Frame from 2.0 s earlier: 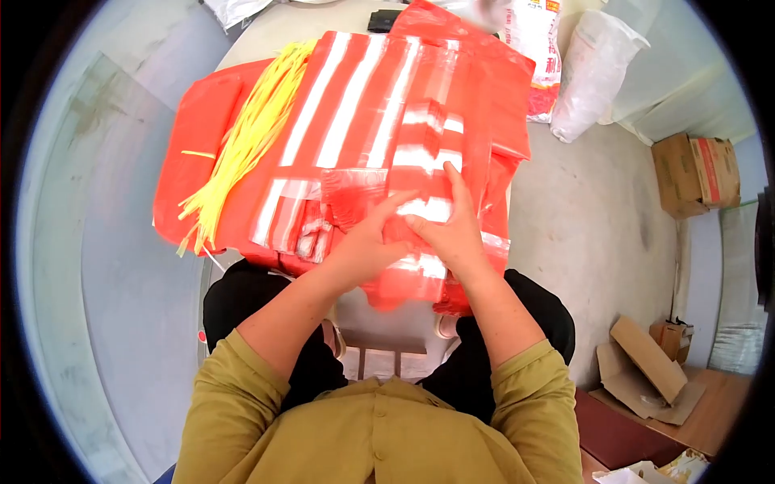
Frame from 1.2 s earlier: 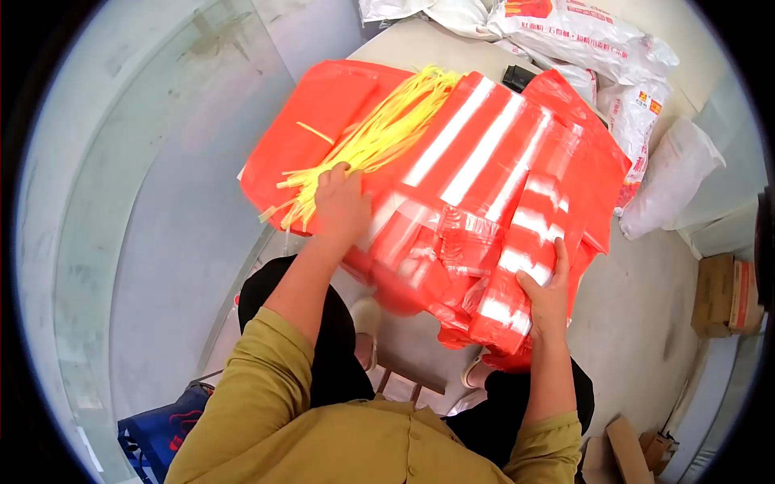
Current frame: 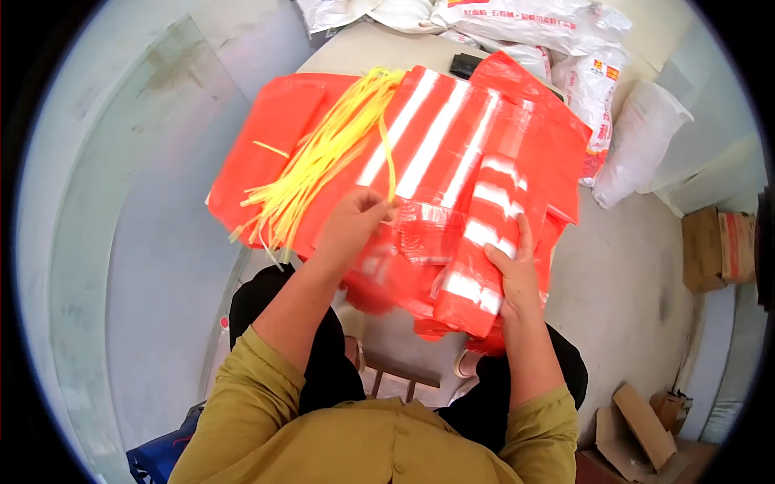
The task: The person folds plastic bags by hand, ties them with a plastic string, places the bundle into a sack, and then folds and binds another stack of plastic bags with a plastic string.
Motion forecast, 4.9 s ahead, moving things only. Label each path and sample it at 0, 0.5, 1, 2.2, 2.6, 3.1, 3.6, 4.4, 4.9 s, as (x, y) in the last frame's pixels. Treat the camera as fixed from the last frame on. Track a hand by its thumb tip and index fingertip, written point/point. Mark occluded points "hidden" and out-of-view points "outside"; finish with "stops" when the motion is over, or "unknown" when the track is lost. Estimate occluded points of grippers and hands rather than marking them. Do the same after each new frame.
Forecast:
folded red-and-white striped plastic bag bundle: (486, 240) (490, 242) (498, 249) (508, 256) (504, 255) (513, 260) (509, 264) (503, 267) (504, 270)
yellow plastic string: (389, 157) (434, 203) (454, 227) (512, 250) (496, 222) (508, 244) (515, 249) (505, 255) (507, 258)
left hand: (385, 204)/(389, 206) (477, 268)/(484, 264) (489, 270)/(480, 246) (496, 283)/(492, 249) (485, 261)/(477, 219) (505, 277)/(530, 255) (499, 259)/(496, 251) (496, 253)/(493, 248) (495, 252)/(491, 252)
right hand: (483, 247)/(513, 215) (493, 247)/(520, 219) (510, 261)/(525, 229) (530, 252)/(517, 244) (509, 255)/(501, 239) (500, 257)/(496, 250) (508, 254)/(504, 251) (514, 258)/(509, 254) (510, 261)/(509, 252)

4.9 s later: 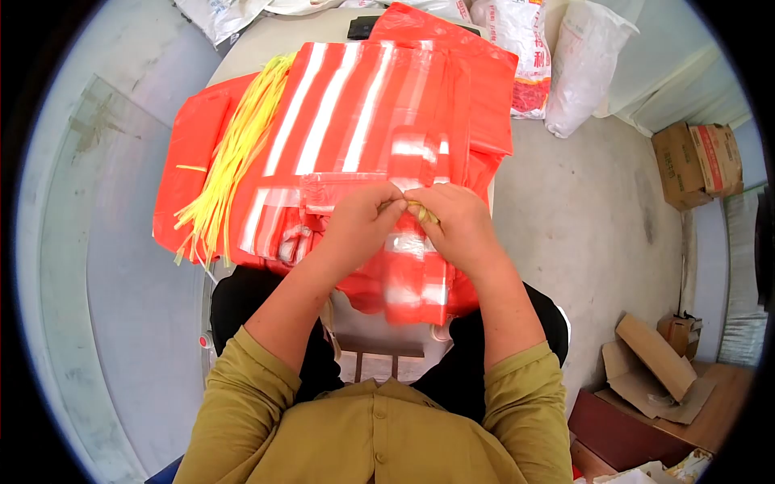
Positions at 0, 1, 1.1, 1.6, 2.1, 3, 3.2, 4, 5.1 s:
folded red-and-white striped plastic bag bundle: (415, 223) (410, 221) (408, 221) (411, 221) (413, 222) (414, 223) (414, 224) (413, 224) (386, 232)
yellow plastic string: (417, 209) (410, 208) (408, 207) (401, 206) (415, 198) (411, 203) (411, 207) (410, 214) (384, 226)
left hand: (402, 206)/(400, 207) (392, 207)/(372, 213) (390, 208)/(374, 215) (395, 205)/(396, 221) (409, 211)/(411, 195) (406, 214)/(402, 216) (402, 209)/(400, 214) (385, 198)/(382, 204) (371, 216)/(386, 212)
right hand: (418, 211)/(414, 202) (409, 208)/(418, 219) (406, 207)/(411, 215) (400, 214)/(403, 211) (409, 205)/(410, 209) (420, 211)/(414, 202) (423, 208)/(418, 198) (435, 227)/(436, 219) (403, 213)/(433, 165)

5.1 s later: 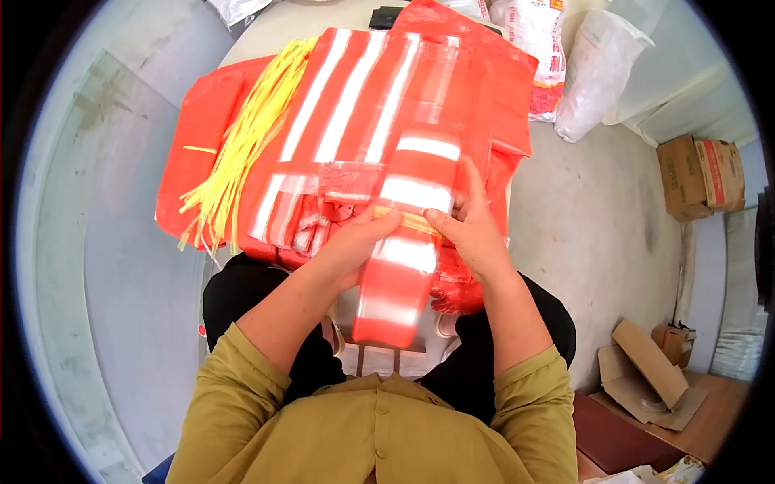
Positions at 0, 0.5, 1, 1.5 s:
folded red-and-white striped plastic bag bundle: (409, 226) (407, 213) (408, 203) (416, 203)
yellow plastic string: (408, 220) (403, 202) (407, 193) (392, 186)
left hand: (397, 209)/(409, 206) (398, 209)/(389, 197) (397, 210)/(389, 189) (405, 233)/(406, 222)
right hand: (430, 208)/(459, 162) (429, 198)/(439, 164) (436, 193)/(443, 168) (399, 228)/(401, 183)

